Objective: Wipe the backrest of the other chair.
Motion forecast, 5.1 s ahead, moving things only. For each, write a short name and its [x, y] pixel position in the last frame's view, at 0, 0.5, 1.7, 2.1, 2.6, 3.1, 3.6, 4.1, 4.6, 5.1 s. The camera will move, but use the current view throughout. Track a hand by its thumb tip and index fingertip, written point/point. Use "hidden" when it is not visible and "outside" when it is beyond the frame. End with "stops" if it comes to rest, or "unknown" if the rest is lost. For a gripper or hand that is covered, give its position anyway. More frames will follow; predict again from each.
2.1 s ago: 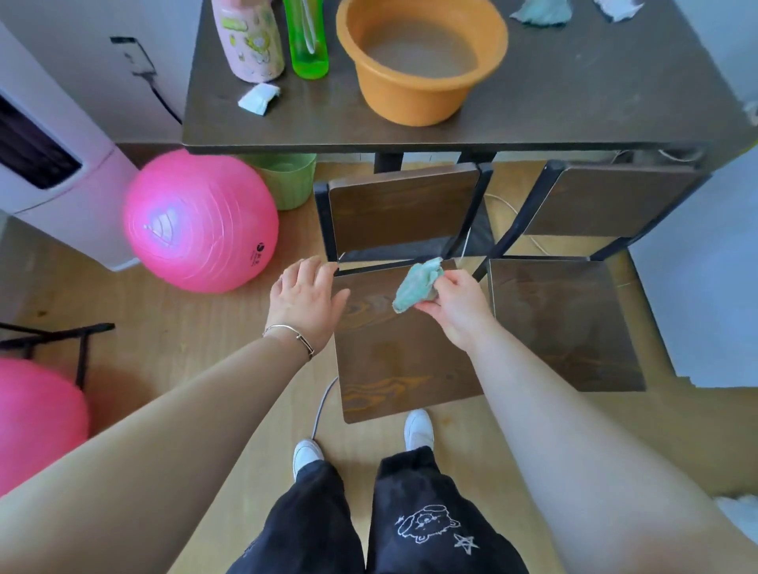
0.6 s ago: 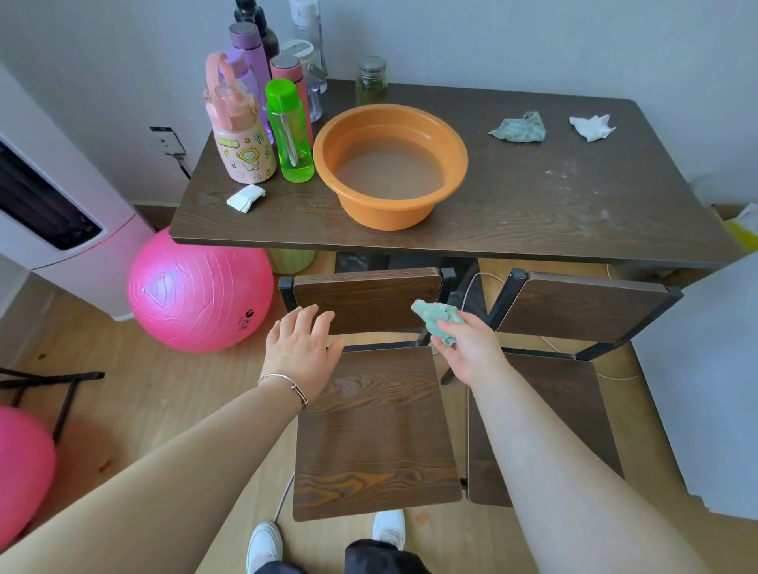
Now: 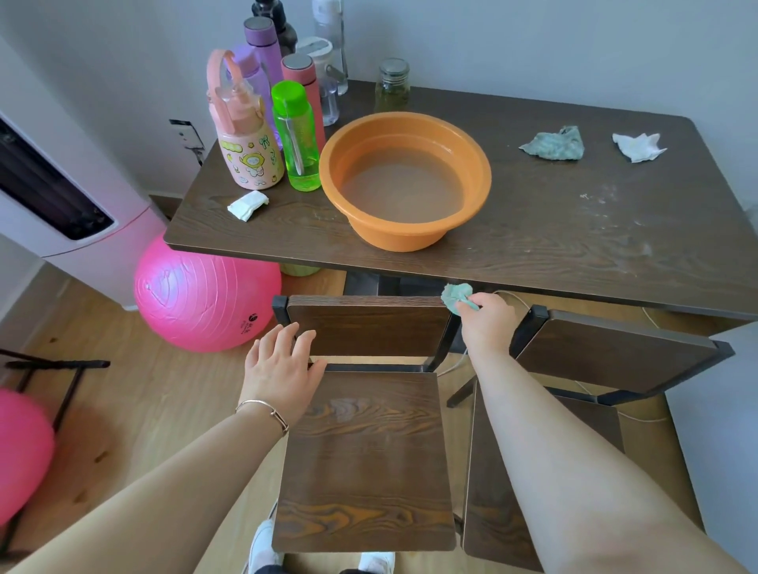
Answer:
light green cleaning cloth: [458, 297] [446, 295] [278, 298] [355, 294] [455, 300] [463, 324] [427, 376] [406, 419] [394, 413] [321, 460]
left hand: [321, 355]/[310, 329] [311, 330]/[304, 302] [227, 330]/[225, 302] [275, 327]/[270, 303] [356, 340]/[347, 314] [355, 387]/[344, 368] [351, 402]/[341, 388] [343, 420]/[335, 403] [326, 427]/[319, 411] [293, 442]/[286, 425]
right hand: [461, 300]/[472, 295] [447, 303]/[461, 289] [276, 297]/[289, 290] [356, 298]/[365, 288] [461, 302]/[466, 296] [462, 326]/[474, 320] [432, 372]/[438, 371] [413, 420]/[412, 417] [397, 415]/[400, 415] [330, 466]/[325, 461]

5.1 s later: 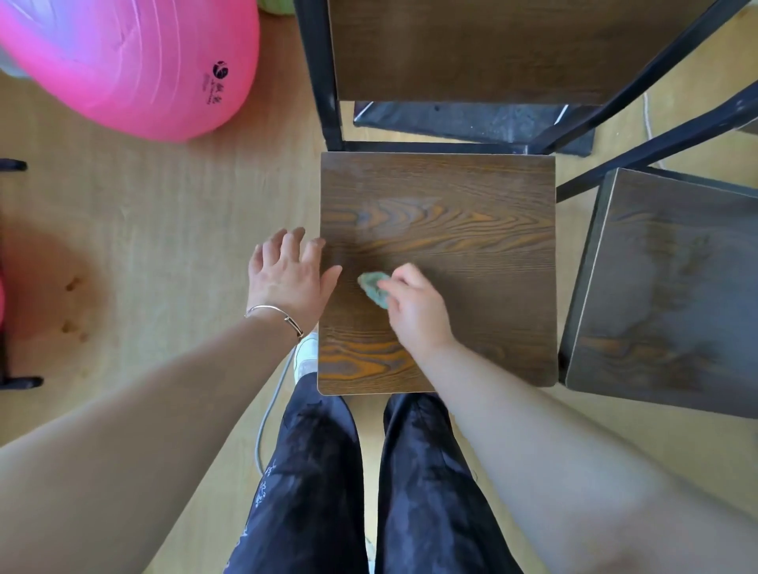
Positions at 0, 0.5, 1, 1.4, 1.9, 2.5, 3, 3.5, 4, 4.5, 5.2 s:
light green cleaning cloth: [375, 288] [395, 187] [427, 265] [409, 286] [536, 348] [329, 330] [312, 408] [475, 193] [478, 213] [476, 217] [494, 144]
left hand: [333, 264]/[315, 239] [318, 278]/[304, 248] [323, 302]/[314, 264] [332, 294]/[322, 256] [342, 311]/[336, 275] [288, 308]/[278, 271] [272, 327]/[257, 292] [360, 277]/[342, 242] [403, 260]/[386, 226] [420, 251]/[403, 218] [426, 240]/[408, 209]
right hand: [390, 296]/[381, 289] [406, 191]/[408, 180] [436, 278]/[430, 263] [425, 298]/[416, 285] [539, 359]/[544, 346] [335, 344]/[335, 330] [329, 410]/[320, 399] [464, 204]/[476, 197] [481, 228]/[482, 199] [480, 228]/[483, 210] [505, 154]/[499, 139]

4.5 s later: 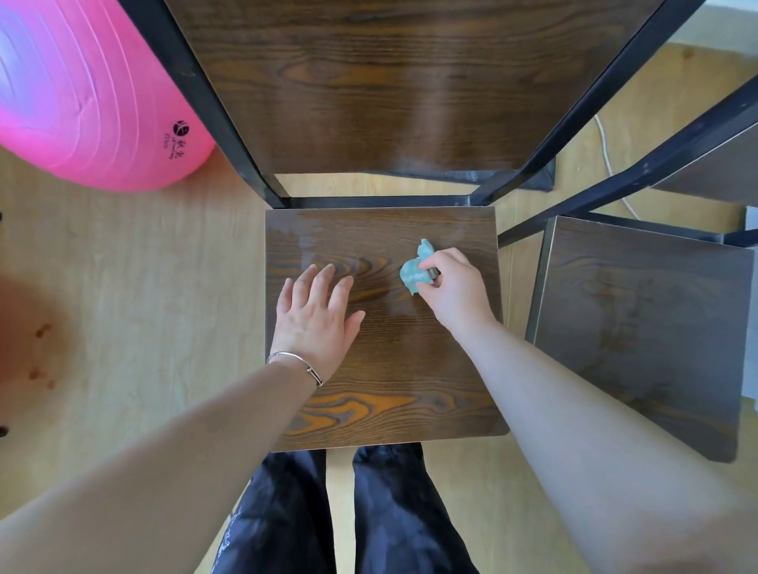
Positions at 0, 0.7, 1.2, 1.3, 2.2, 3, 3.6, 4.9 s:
light green cleaning cloth: [417, 270] [432, 200] [429, 202] [429, 201] [359, 205] [298, 244] [296, 417] [460, 300]
left hand: [356, 308]/[342, 275] [362, 297]/[348, 265] [372, 302]/[357, 271] [368, 300]/[353, 269] [306, 253]/[288, 231] [230, 299]/[217, 272] [233, 377]/[223, 346] [282, 409]/[267, 372]
right hand: [420, 281]/[423, 263] [442, 209]/[437, 195] [439, 207]/[432, 187] [438, 207]/[431, 187] [367, 204]/[362, 194] [308, 264]/[305, 247] [307, 437]/[299, 427] [459, 307]/[464, 294]

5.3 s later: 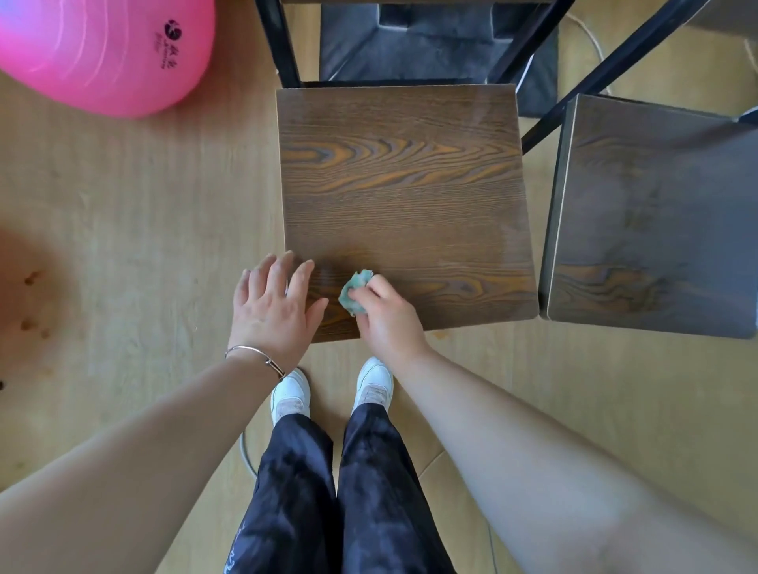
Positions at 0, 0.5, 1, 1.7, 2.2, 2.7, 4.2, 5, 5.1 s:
light green cleaning cloth: [355, 291] [486, 245] [416, 287] [419, 294] [514, 296] [495, 293] [470, 299] [443, 301] [417, 302]
left hand: [318, 300]/[301, 266] [334, 297]/[318, 263] [330, 304]/[316, 269] [340, 307]/[328, 271] [358, 299]/[346, 264] [358, 295]/[347, 259] [439, 295]/[431, 260] [324, 301]/[310, 267] [303, 302]/[288, 269]
right hand: [359, 313]/[353, 299] [482, 263]/[483, 251] [426, 305]/[422, 291] [431, 311]/[429, 296] [509, 308]/[516, 305] [492, 302]/[501, 300] [475, 311]/[473, 311] [448, 317]/[443, 312] [422, 319]/[416, 314]

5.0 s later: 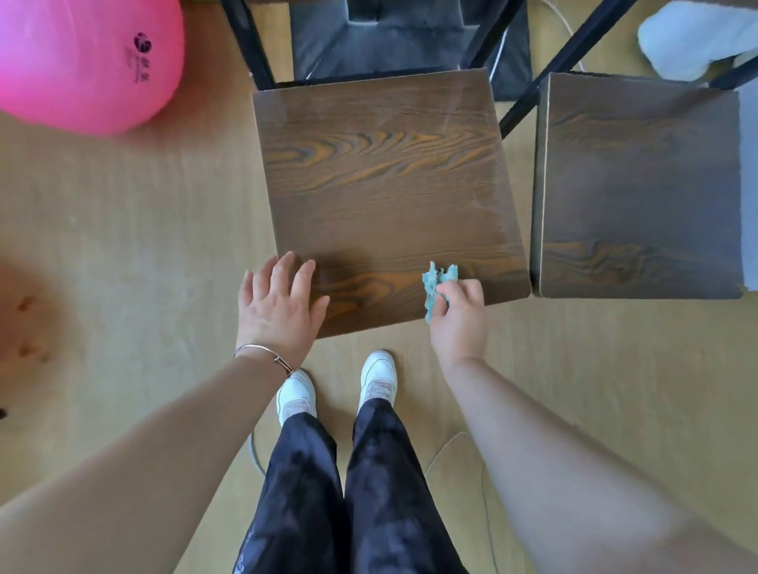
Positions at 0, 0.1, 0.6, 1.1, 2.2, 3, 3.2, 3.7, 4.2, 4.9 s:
light green cleaning cloth: [437, 288] [412, 290] [332, 242] [291, 323] [287, 379] hidden hidden hidden hidden hidden
left hand: [320, 297]/[303, 265] [299, 300]/[282, 269] [248, 320]/[227, 289] [254, 317]/[235, 286] [213, 334]/[191, 290] unknown
right hand: [443, 303]/[437, 298] [418, 307]/[412, 302] [342, 251]/[337, 247] [298, 333]/[304, 328] [303, 385]/[299, 382] unknown

